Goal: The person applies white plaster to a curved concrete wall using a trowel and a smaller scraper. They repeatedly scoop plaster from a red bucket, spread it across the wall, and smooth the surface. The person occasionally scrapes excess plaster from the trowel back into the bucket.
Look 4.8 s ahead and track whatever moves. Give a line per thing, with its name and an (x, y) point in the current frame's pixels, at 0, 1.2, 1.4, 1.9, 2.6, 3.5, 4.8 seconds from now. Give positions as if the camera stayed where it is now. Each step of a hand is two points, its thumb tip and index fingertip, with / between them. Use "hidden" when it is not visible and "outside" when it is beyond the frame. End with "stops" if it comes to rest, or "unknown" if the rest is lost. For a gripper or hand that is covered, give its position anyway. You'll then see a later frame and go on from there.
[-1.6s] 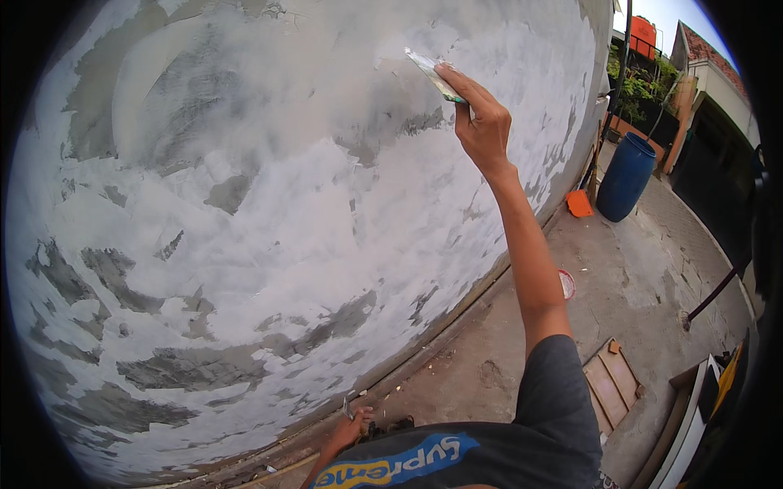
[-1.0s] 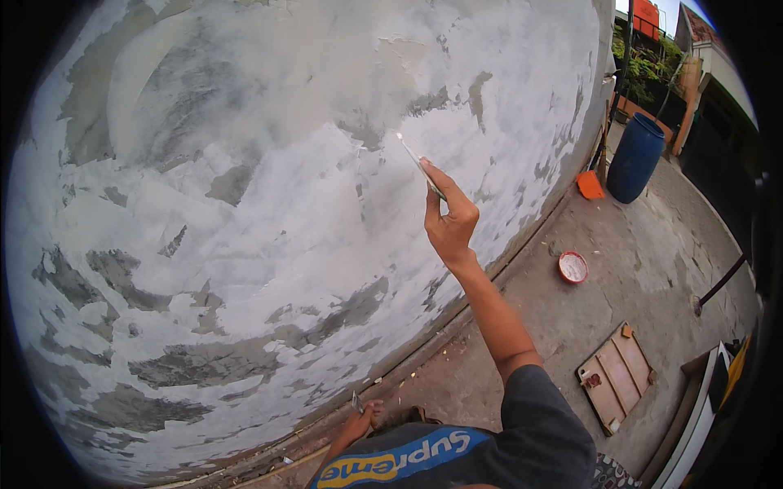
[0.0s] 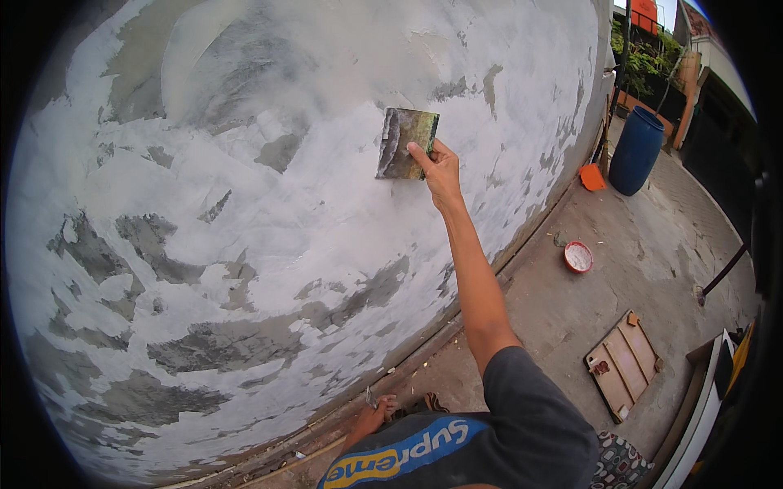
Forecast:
wide rectangular scraper with green edge: (407, 144) (415, 121) (390, 139) (408, 128) (423, 173) (369, 111) (399, 123)
narrow putty knife with wooden handle: (372, 400) (331, 409) (339, 409) (349, 408) (355, 401) (347, 403) (346, 400)
left hand: (383, 396)/(393, 397) (339, 410)/(350, 411) (347, 408)/(358, 410) (359, 408)/(369, 411) (365, 403)/(375, 405) (357, 403)/(367, 406) (354, 401)/(364, 403)
right hand: (409, 144)/(408, 142) (417, 147)/(419, 125) (411, 162)/(406, 136) (426, 152)/(416, 125) (421, 188)/(424, 170) (374, 143)/(372, 105) (410, 148)/(402, 122)

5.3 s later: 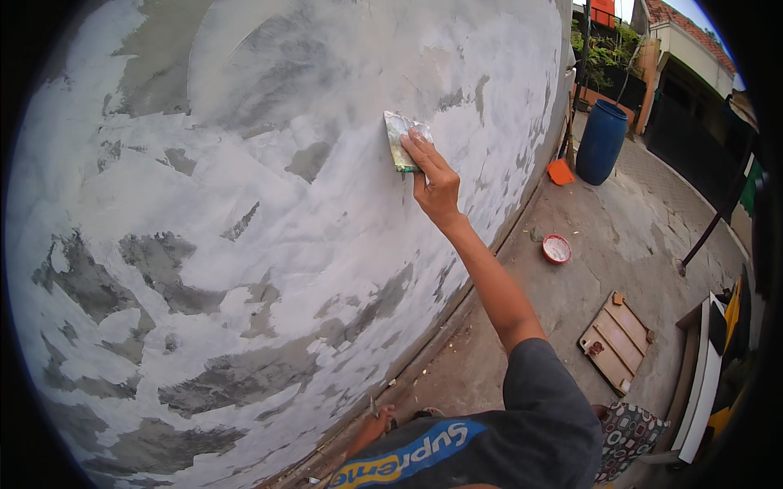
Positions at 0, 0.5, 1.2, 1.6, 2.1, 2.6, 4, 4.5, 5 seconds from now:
wide rectangular scraper with green edge: (407, 142) (410, 121) (424, 161) (402, 158) (382, 149) (393, 146) (448, 59) (432, 57) (478, 52)
narrow putty knife with wooden handle: (374, 410) (387, 409) (400, 409) (405, 404) (401, 398) (394, 408) (387, 411) (391, 407) (385, 409)
left hand: (385, 408)/(392, 409) (397, 407)/(403, 406) (408, 407)/(415, 408) (412, 400)/(418, 400) (411, 398)/(417, 397) (403, 406)/(410, 406) (396, 409)/(402, 409) stops
right hand: (423, 162)/(406, 136) (423, 141)/(406, 115) (436, 167)/(417, 157) (406, 175)/(390, 151) (392, 170)/(390, 137) (413, 168)/(403, 142) (447, 50)/(452, 55) (424, 55)/(447, 51) (468, 36)/(483, 44)

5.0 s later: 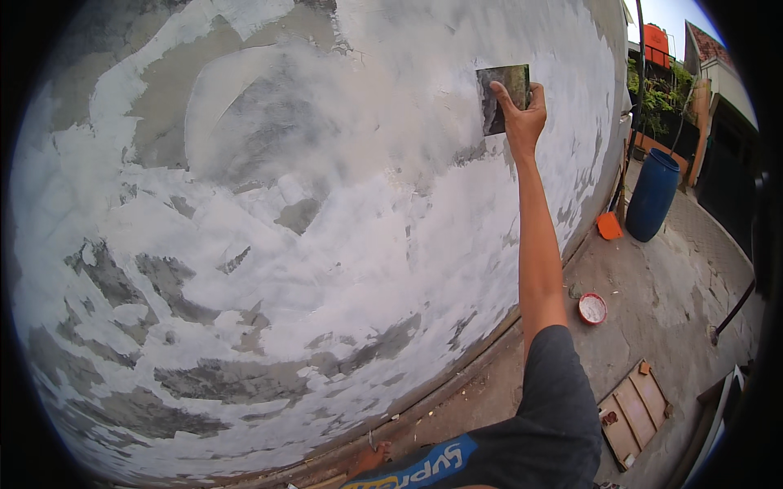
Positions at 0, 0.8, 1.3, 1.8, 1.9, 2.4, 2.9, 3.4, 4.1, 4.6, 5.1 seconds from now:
wide rectangular scraper with green edge: (504, 99) (464, 109) (465, 125) (482, 129) (463, 129) (437, 111) (505, 126) (509, 104) (504, 67) (482, 63) (470, 399)
right hand: (492, 82)/(511, 89) (447, 101)/(481, 96) (454, 110)/(481, 120) (475, 106)/(492, 127) (456, 109)/(477, 126) (430, 93)/(457, 106) (499, 105)/(508, 127) (493, 81)/(514, 102) (496, 40)/(516, 64) (471, 35)/(499, 59) (464, 402)/(464, 410)

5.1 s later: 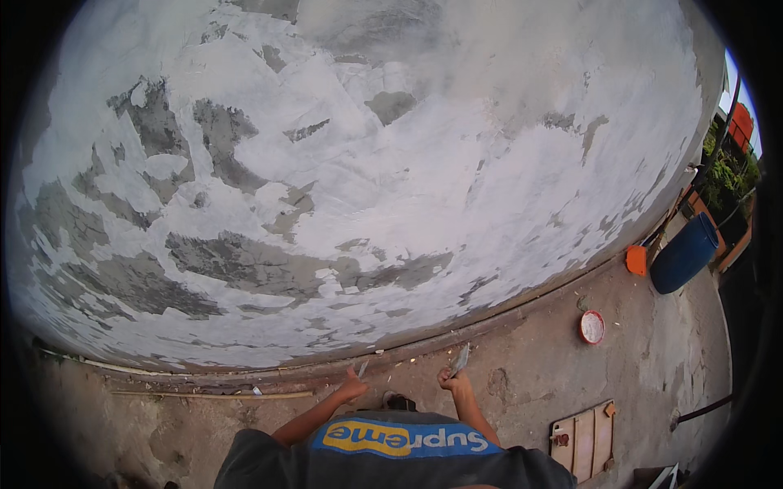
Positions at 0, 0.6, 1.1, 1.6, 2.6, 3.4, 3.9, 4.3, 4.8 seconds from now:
wide rectangular scraper with green edge: (460, 359) (328, 384) (274, 401) (234, 397) (246, 397) (253, 401) (262, 407) (284, 421) (268, 409)
narrow putty knife with wooden handle: (361, 372) (318, 408) (267, 422) (297, 405) (284, 408) (282, 411) (275, 409) (265, 404) (282, 414)
left hand: (367, 381)/(353, 364) (314, 390)/(324, 384) (257, 408)/(271, 402) (229, 405)/(237, 398) (249, 408)/(252, 403) (255, 412)/(260, 406) (260, 416)/(265, 411) (284, 430)/(288, 423) (268, 421)/(271, 414)
right hand: (453, 360)/(450, 368) (322, 390)/(311, 398) (273, 418)/(277, 403) (307, 419)/(306, 409) (290, 420)/(294, 409) (291, 422)/(291, 410) (283, 421)/(284, 408) (277, 417)/(280, 406) (291, 426)/(295, 416)

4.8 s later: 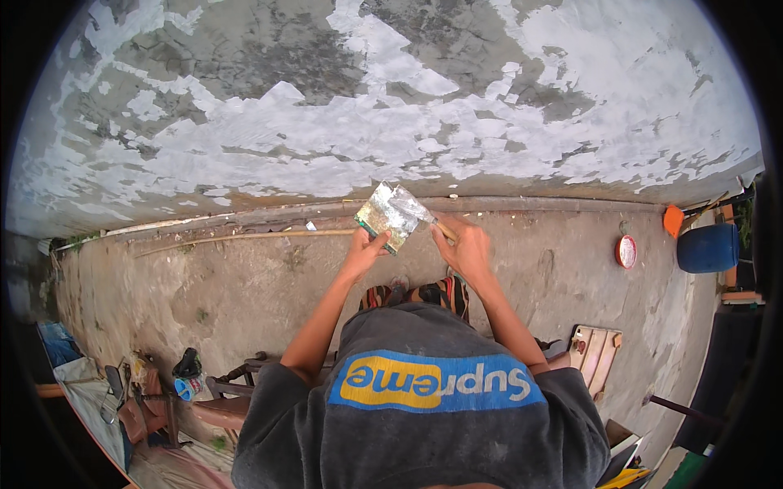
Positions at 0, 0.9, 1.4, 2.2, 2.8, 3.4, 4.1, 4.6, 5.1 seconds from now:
wide rectangular scraper with green edge: (389, 216) (420, 210) (390, 211) (365, 225) (364, 219) (365, 219) (371, 224) (393, 240) (346, 225)
narrow putty knife with wooden handle: (425, 215) (438, 199) (439, 199) (417, 231) (426, 224) (431, 231) (410, 226) (395, 210) (454, 230)
left hand: (389, 231)/(389, 224) (404, 241)/(407, 213) (403, 232)/(397, 219) (385, 229)/(374, 221) (384, 225)/(376, 215) (384, 231)/(375, 219) (389, 239)/(383, 225) (402, 250)/(394, 228) (359, 237)/(345, 220)
right hand: (436, 230)/(440, 217) (419, 222)/(428, 231) (419, 222)/(427, 229) (429, 248)/(431, 234) (438, 241)/(439, 225) (446, 244)/(446, 228) (426, 239)/(425, 221) (415, 227)/(416, 208) (460, 239)/(472, 238)

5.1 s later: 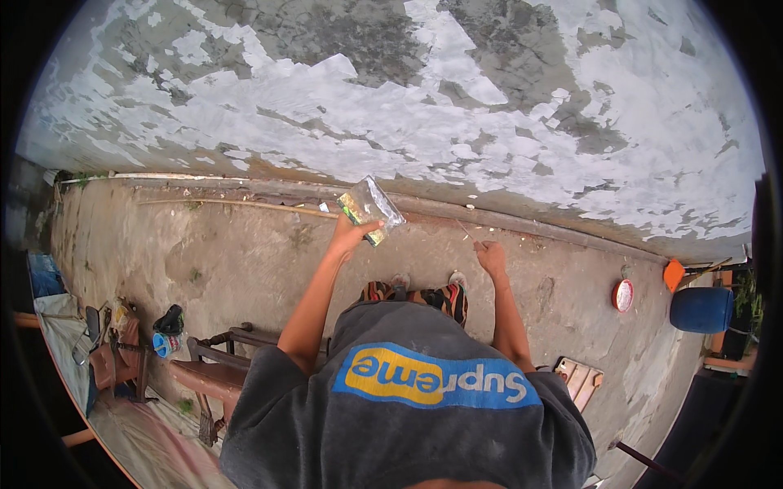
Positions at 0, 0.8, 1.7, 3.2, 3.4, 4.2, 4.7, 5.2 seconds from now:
wide rectangular scraper with green edge: (371, 210) (394, 206) (406, 221) (415, 222) (403, 233) (391, 228) (431, 248) (469, 272)
narrow putty knife with wooden handle: (471, 237) (422, 215) (428, 202) (473, 213) (457, 220) (524, 227) (470, 256) (473, 280)
left hand: (382, 224)/(370, 205) (397, 219)/(390, 208) (411, 235)/(405, 214) (375, 218)/(365, 197) (394, 237)/(398, 227) (386, 224)/(394, 229) (426, 242)/(436, 247) (466, 265)/(467, 272)
right hand: (475, 246)/(486, 248) (436, 231)/(437, 220) (441, 219)/(445, 205) (437, 241)/(452, 247) (431, 246)/(447, 254) (502, 227)/(504, 236) (475, 262)/(463, 266) (474, 287)/(473, 279)

